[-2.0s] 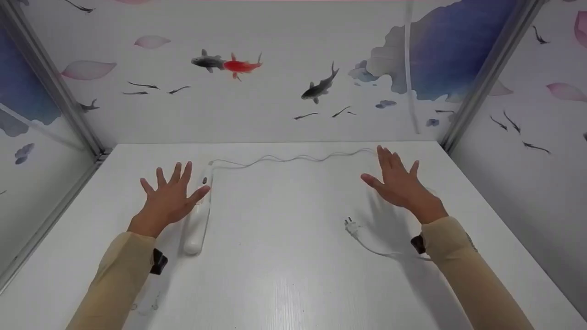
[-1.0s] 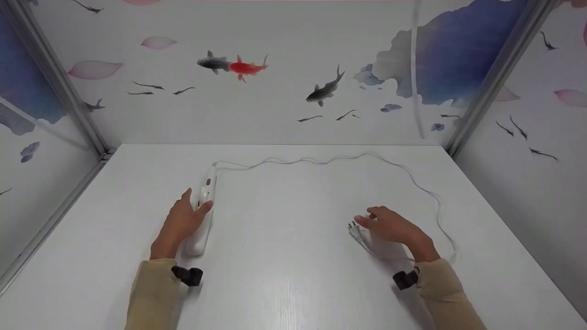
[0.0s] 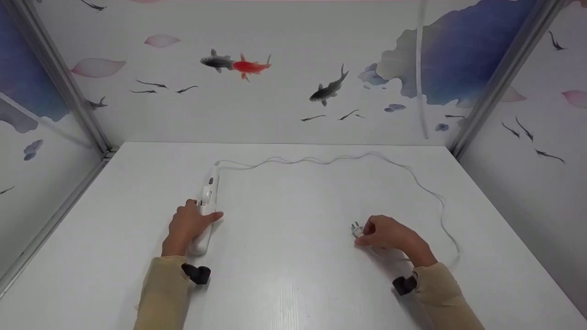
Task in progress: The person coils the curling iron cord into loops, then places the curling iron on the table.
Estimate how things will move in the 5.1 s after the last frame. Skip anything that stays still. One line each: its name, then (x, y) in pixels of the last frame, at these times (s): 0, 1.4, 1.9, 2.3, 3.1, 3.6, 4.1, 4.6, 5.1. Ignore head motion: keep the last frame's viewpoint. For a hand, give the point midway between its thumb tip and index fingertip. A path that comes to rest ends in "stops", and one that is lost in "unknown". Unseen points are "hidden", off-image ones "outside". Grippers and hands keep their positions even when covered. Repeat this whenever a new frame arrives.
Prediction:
white curling iron with cord: (205, 212) (199, 199) (206, 194) (208, 191) (241, 190) (256, 196) (262, 197) stops
left hand: (214, 211) (205, 207) (214, 201) (217, 198) (245, 197) (259, 202) (264, 203) (267, 201) (270, 203)
right hand: (364, 240) (386, 230) (399, 215) (409, 214) (415, 207) (408, 203) (371, 197) (351, 196) (343, 221)

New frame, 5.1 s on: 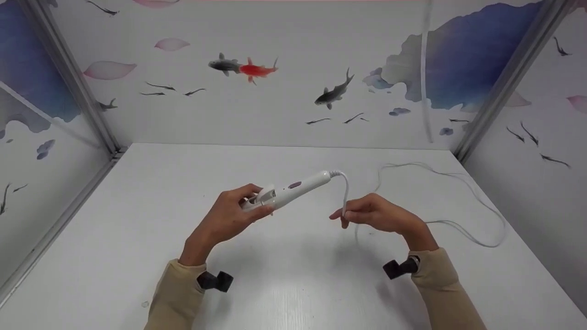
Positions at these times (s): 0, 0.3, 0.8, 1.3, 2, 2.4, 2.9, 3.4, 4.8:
white curling iron with cord: (271, 199) (276, 208) (286, 224) (289, 221) (277, 203) (284, 218) (290, 228) (281, 210) (292, 228)
left hand: (276, 204) (280, 212) (286, 227) (288, 225) (280, 207) (285, 224) (291, 232) (282, 214) (291, 237)
right hand: (347, 222) (338, 226) (331, 214) (330, 207) (326, 220) (336, 222) (333, 211) (330, 208) (344, 218)

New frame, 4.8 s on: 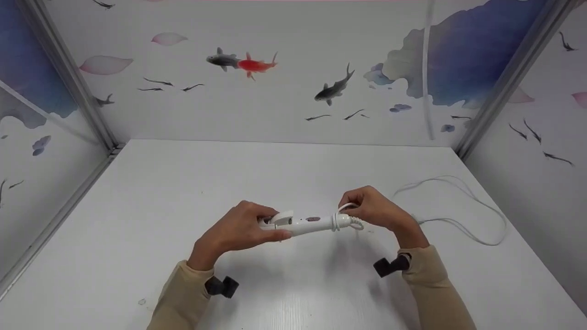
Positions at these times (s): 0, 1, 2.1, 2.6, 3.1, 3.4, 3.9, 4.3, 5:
white curling iron with cord: (290, 226) (286, 212) (286, 217) (295, 229) (286, 210) (282, 206) (280, 205) (280, 203) (292, 228)
left hand: (289, 235) (285, 216) (289, 222) (296, 233) (286, 217) (283, 212) (281, 209) (284, 210) (293, 234)
right hand: (343, 217) (331, 205) (341, 210) (333, 206) (328, 199) (324, 203) (324, 212) (329, 210) (336, 209)

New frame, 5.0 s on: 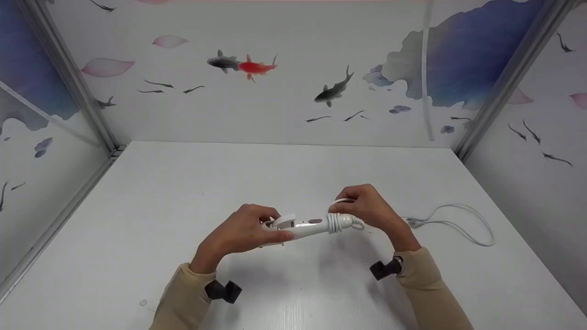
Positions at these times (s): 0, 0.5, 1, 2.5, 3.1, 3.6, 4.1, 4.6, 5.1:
white curling iron with cord: (292, 229) (295, 232) (286, 210) (293, 216) (297, 230) (293, 217) (285, 206) (277, 200) (284, 204)
left hand: (293, 235) (294, 237) (288, 216) (295, 221) (297, 235) (293, 223) (285, 212) (280, 205) (285, 209)
right hand: (336, 210) (329, 208) (327, 202) (340, 211) (334, 212) (328, 206) (325, 203) (322, 217) (333, 216)

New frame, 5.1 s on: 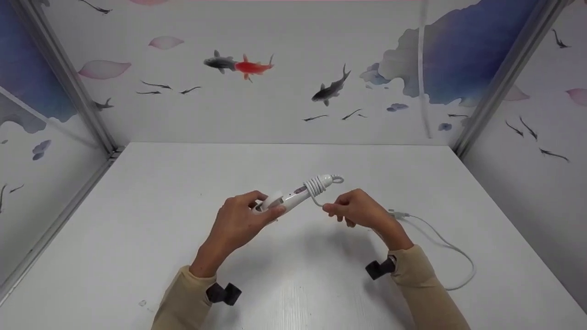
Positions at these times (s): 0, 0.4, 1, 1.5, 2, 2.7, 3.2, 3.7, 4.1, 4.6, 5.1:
white curling iron with cord: (282, 204) (290, 217) (300, 234) (291, 221) (283, 205) (280, 201) (286, 205) (291, 209) (292, 213) (295, 218) (296, 223)
left hand: (283, 208) (291, 222) (299, 237) (292, 225) (283, 211) (282, 206) (287, 212) (291, 217) (293, 220) (295, 226) (296, 229)
right hand: (331, 214) (335, 207) (326, 211) (321, 206) (324, 200) (323, 211) (325, 213) (324, 211) (325, 210) (329, 203) (322, 196)

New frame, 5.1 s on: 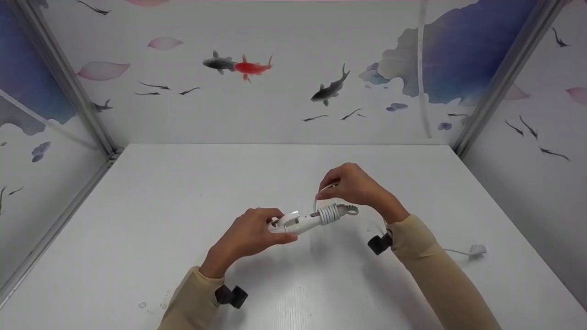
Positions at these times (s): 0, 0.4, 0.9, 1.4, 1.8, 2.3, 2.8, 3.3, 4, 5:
white curling iron with cord: (296, 224) (294, 219) (286, 206) (282, 201) (281, 198) (283, 197) (290, 206) (295, 215) (288, 206) (281, 199)
left hand: (297, 230) (295, 229) (287, 216) (282, 210) (282, 206) (285, 207) (291, 217) (296, 223) (288, 214) (281, 207)
right hand: (322, 196) (315, 194) (313, 191) (319, 199) (319, 211) (322, 211) (327, 194) (318, 182) (311, 189) (321, 206)

